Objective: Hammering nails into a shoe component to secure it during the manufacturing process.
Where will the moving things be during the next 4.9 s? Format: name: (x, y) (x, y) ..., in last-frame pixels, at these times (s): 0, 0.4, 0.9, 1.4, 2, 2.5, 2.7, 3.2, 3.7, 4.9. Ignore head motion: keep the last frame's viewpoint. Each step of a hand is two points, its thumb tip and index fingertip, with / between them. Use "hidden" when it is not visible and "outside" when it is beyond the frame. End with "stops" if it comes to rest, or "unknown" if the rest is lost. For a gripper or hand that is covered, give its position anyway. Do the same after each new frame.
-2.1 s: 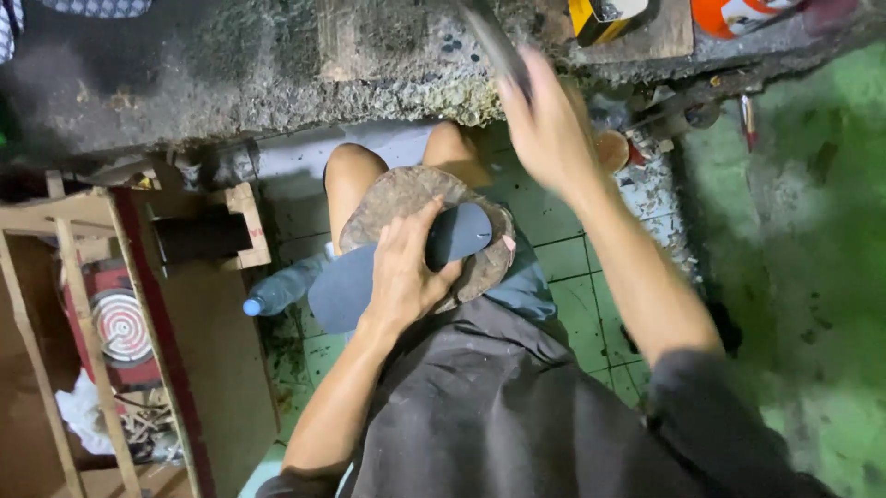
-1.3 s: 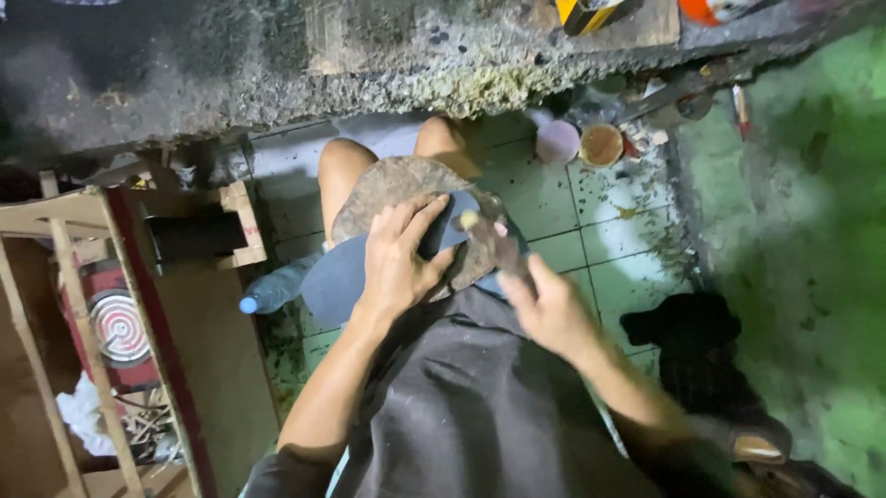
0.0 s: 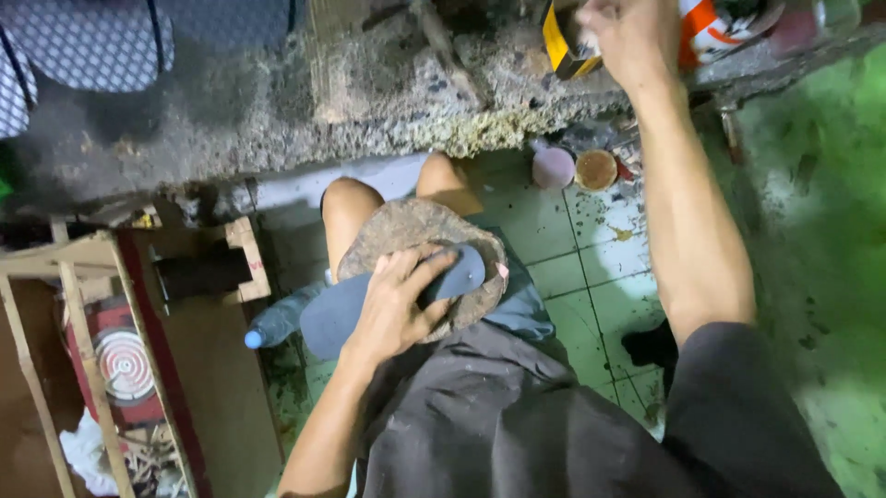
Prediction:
hammer with wooden handle: (440, 41) (440, 41) (440, 41) (431, 44) (416, 85) (416, 85) (416, 85) (416, 85) (416, 85) (433, 77)
left hand: (449, 296)/(452, 256) (442, 299)/(439, 244) stops
right hand: (581, 20)/(587, 24) (473, 247)/(469, 245) (463, 261)/(467, 261) (421, 66)/(455, 38) (579, 35)/(570, 27) (577, 22)/(586, 20) (494, 204)/(493, 207) (471, 256)/(471, 252) (470, 258)/(466, 254) (453, 108)/(454, 113)

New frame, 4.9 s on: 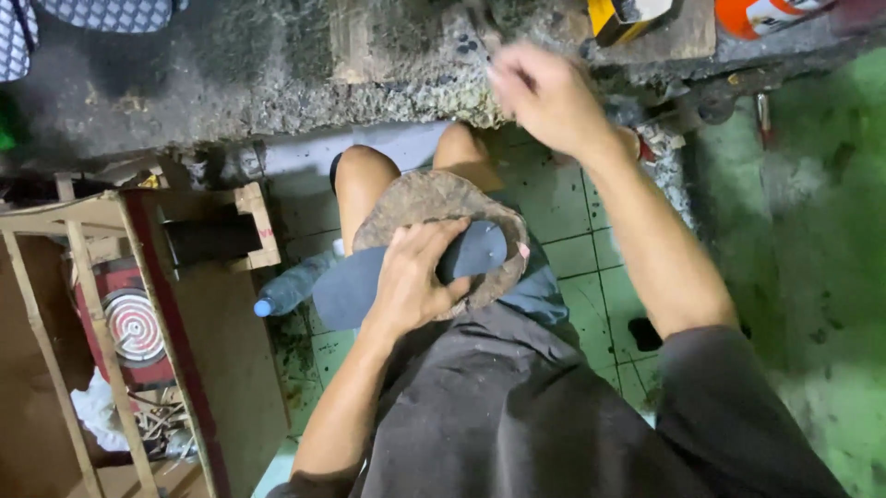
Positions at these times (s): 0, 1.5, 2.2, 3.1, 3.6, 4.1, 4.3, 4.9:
hammer with wooden handle: (490, 39) (642, 275) (643, 369) (522, 52) stops
dark blue-grey shoe sole: (408, 274) (411, 279) (412, 278) (416, 273) (429, 266) (425, 264) stops
left hand: (472, 279)/(465, 227) (468, 279)/(468, 228) (472, 278)/(469, 225) (480, 263)/(501, 247) (483, 259)/(473, 209) (474, 271)/(469, 190) (475, 273)/(468, 193) (474, 265)/(460, 199)
right hand: (491, 77)/(491, 83) (605, 290)/(600, 289) (551, 317)/(557, 297) (648, 8)/outside unknown

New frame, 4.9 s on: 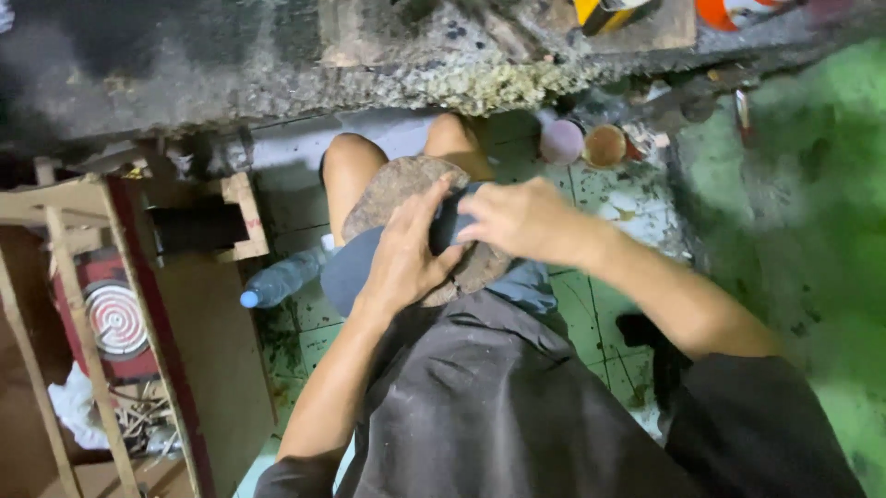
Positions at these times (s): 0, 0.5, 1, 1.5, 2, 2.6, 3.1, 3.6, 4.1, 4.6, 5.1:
hammer with wooden handle: (501, 28) (489, 10) (542, 241) (691, 337) (510, 10) (492, 13) (492, 13) (492, 13) (492, 13) (492, 13) (468, 0)
dark blue-grey shoe sole: (408, 246) (424, 251) (426, 248) (425, 246) (427, 252) (426, 247) (424, 245) (425, 246) (417, 251) (418, 250) (433, 256)
small metal nail: hidden hidden hidden hidden hidden hidden hidden (479, 278) (480, 209) (484, 218) (488, 225)
left hand: (462, 246)/(448, 177) (472, 244)/(452, 186) (471, 245)/(446, 174) (474, 245)/(444, 175) (478, 246)/(482, 225) (478, 249)/(483, 235) (487, 245)/(476, 208) (471, 273)/(481, 285) (474, 253)/(450, 205) (475, 249)/(448, 178) (485, 264)/(461, 192)
right hand: (468, 204)/(480, 200) (485, 30)/outside (538, 279)/(556, 271) (585, 307)/(593, 306) (493, 38)/(513, 33) outside/(630, 9) (531, 137)/(518, 131) (485, 273)/(480, 265) (487, 210)/(482, 208) (490, 219)/(473, 202) (454, 22)/(486, 4)

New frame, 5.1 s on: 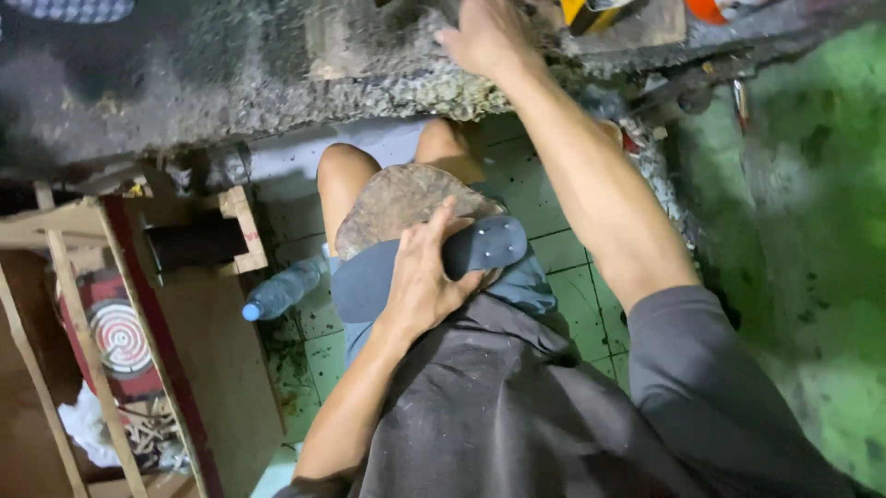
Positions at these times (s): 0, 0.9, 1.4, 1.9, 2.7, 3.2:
hammer with wooden handle: (446, 11) (687, 391) (522, 258) hidden hidden (483, 3)
dark blue-grey shoe sole: (426, 267) (423, 270) (427, 267) (428, 269) (453, 248) (655, 287)
left hand: (479, 272)/(451, 202) (474, 273)/(439, 195) (475, 270)/(443, 194) (476, 275)/(449, 207) (504, 272)/(506, 200) (645, 321)/(730, 306)
right hand: (436, 31)/(466, 11) (554, 308)/(573, 285) (523, 285)/(550, 257) unknown

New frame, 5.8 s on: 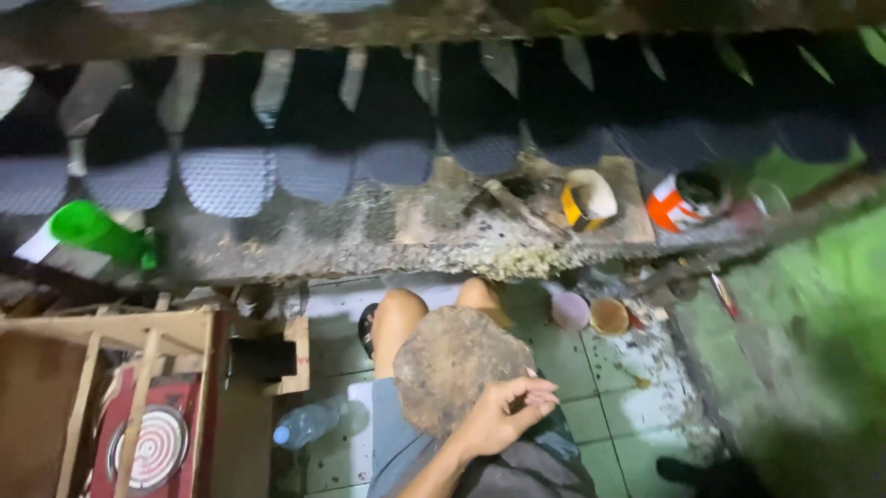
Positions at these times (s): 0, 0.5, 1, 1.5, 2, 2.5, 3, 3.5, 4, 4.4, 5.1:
hammer with wooden handle: (515, 205) (515, 205) (515, 205) (515, 205) (515, 205) (515, 205) (515, 205) (515, 205) (508, 198) (603, 412) (637, 442)
dark blue-grey shoe sole: hidden hidden (458, 357) (449, 377) (447, 379) (444, 369) (446, 368) (442, 365) (446, 366) stops
left hand: (546, 405)/(556, 391) (500, 301)/(565, 302) (506, 363)/(490, 302) (496, 385)/(491, 330) (498, 387)/(488, 333) (488, 380)/(480, 320) (486, 377)/(480, 317) (490, 375)/(486, 321) (491, 374)/(484, 325) stops

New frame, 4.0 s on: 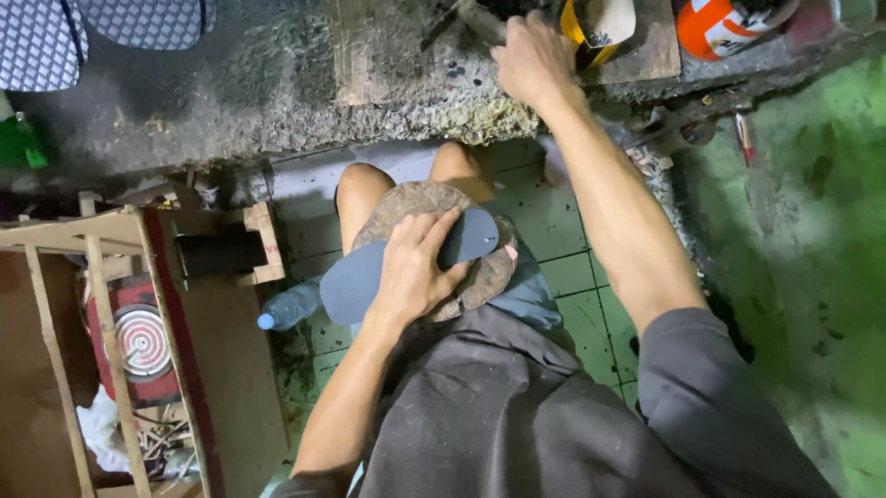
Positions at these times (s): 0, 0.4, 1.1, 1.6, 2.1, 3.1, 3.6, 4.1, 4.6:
hammer with wooden handle: (485, 24) (584, 299) (624, 336) (503, 44) (471, 56) stops
small metal nail: hidden hidden hidden hidden hidden hidden (482, 287) (484, 227) (482, 225)
left hand: (465, 263)/(455, 209) (460, 266)/(455, 213) (466, 263)/(456, 213) (467, 262)/(460, 211) (465, 261)/(455, 211) (462, 247)/(465, 232) (476, 286)/(483, 296) (468, 272)/(450, 215) (466, 274)/(448, 213)
right hand: (490, 54)/(508, 37) (548, 289)/(547, 281) (574, 320)/(571, 326) (490, 74)/(508, 80) (601, 32)/(610, 6) (480, 214)/(466, 213) (488, 287)/(482, 276) (493, 227)/(484, 223) (492, 231)/(481, 229)

